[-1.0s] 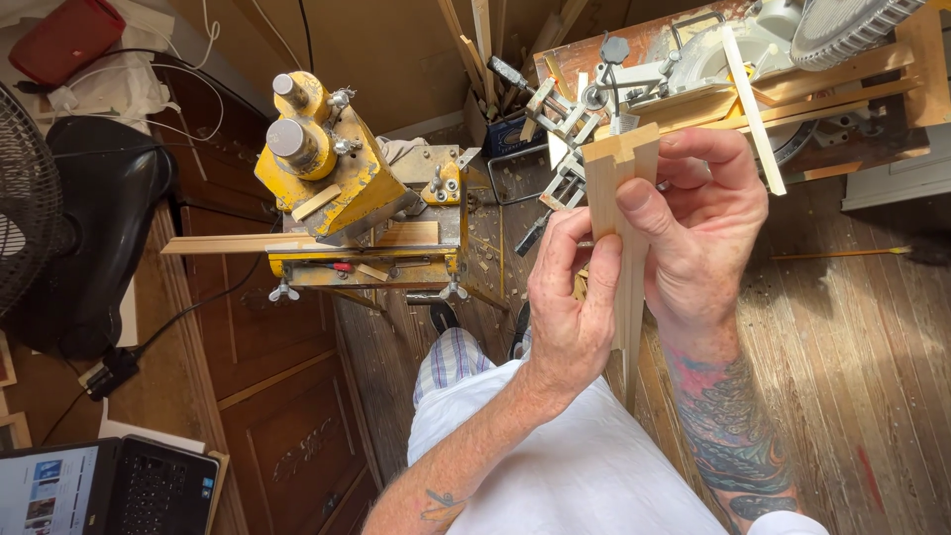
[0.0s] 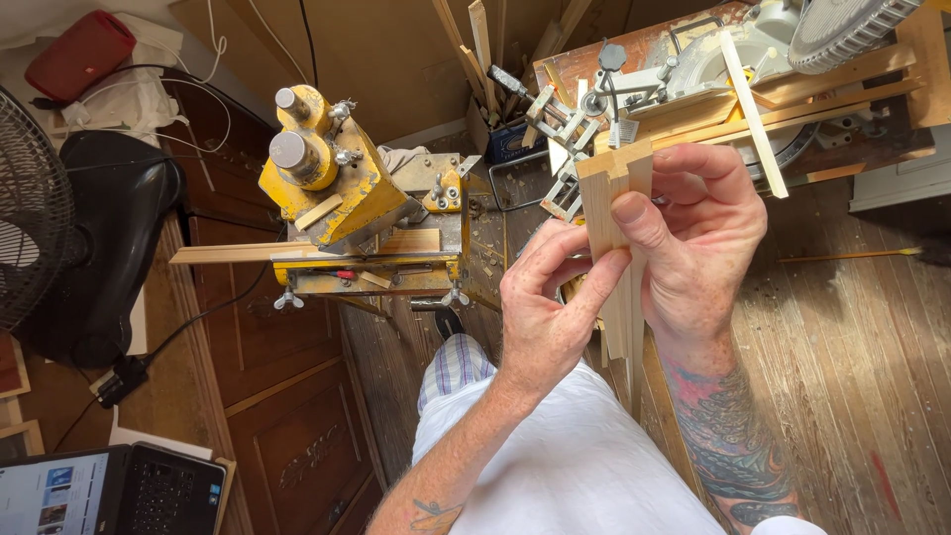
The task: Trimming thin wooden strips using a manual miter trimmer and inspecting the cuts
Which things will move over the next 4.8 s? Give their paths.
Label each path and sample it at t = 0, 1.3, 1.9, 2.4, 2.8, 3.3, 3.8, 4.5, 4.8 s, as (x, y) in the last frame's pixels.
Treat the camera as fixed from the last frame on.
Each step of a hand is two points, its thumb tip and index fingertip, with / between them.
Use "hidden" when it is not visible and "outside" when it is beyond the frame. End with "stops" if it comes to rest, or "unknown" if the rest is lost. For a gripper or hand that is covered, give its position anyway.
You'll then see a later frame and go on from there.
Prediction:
left hand: (622, 257)/(619, 237) (612, 252)/(609, 224) (610, 253)/(608, 230) (615, 259)/(612, 235) (613, 258)/(611, 237) (612, 258)/(610, 235) (613, 256)/(609, 236) (610, 254)/(606, 232) (607, 251)/(604, 225)

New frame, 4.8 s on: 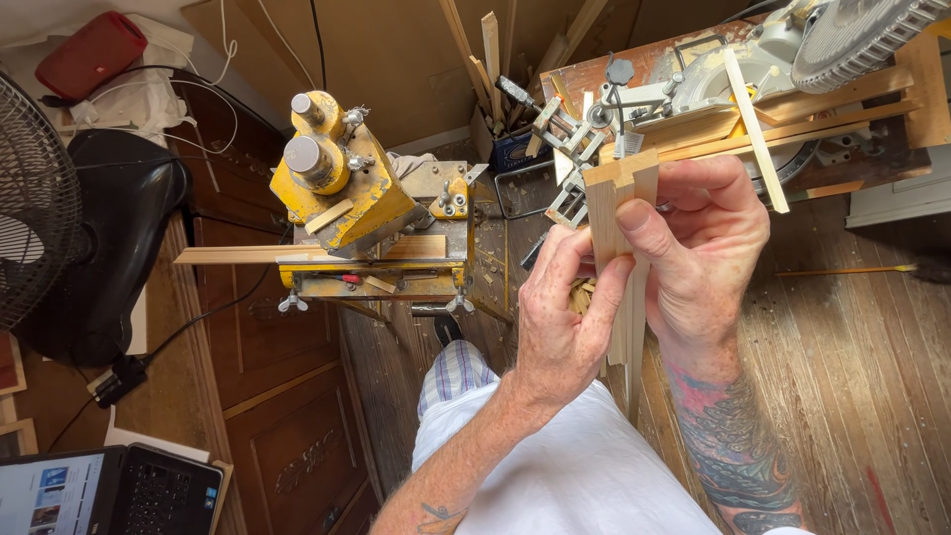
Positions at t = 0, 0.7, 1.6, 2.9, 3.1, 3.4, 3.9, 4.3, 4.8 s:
left hand: (622, 263)/(619, 237) (610, 256)/(613, 240) (622, 260)/(623, 236) (588, 253)/(628, 211) (598, 262)/(630, 225) (574, 261)/(635, 232) (583, 264)/(627, 251) (583, 263)/(626, 260) (586, 268)/(633, 258)
right hand: (628, 212)/(667, 186) (598, 188)/(607, 164) (618, 202)/(645, 144) (615, 208)/(640, 159) (616, 210)/(640, 160) (617, 215)/(637, 165) (618, 226)/(636, 177) (612, 222)/(640, 161) (612, 221)/(628, 165)

